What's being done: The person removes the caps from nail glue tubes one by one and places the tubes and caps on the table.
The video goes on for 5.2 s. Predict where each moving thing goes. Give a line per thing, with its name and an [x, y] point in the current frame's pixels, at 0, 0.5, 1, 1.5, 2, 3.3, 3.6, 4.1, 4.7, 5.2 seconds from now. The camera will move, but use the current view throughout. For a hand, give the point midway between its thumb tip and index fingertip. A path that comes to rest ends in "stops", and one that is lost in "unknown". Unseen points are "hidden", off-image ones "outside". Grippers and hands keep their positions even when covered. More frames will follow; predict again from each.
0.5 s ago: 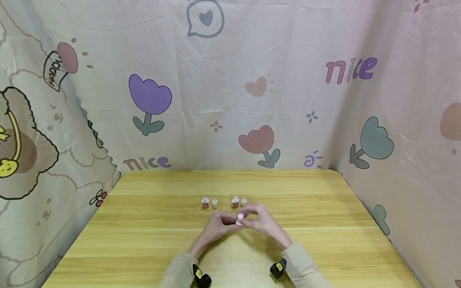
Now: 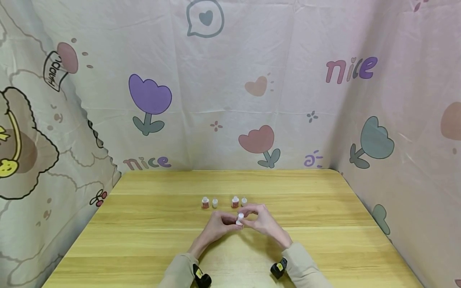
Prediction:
small pink nail glue bottle: [240, 224] [240, 224] [240, 224] [240, 223] [240, 223] [242, 223] [244, 223] [249, 221] [257, 216] [263, 211]
white glue cap with brush: [241, 215] [242, 215] [243, 213] [247, 209] [253, 203] [263, 205] [264, 203] [267, 203] [273, 206] [276, 206]
left hand: [238, 227] [238, 227] [238, 227] [237, 227] [238, 228] [239, 227] [242, 227] [247, 226] [255, 218] [261, 213]
right hand: [234, 220] [236, 218] [236, 217] [241, 212] [249, 204] [260, 207] [260, 206] [263, 206] [268, 210] [272, 209]

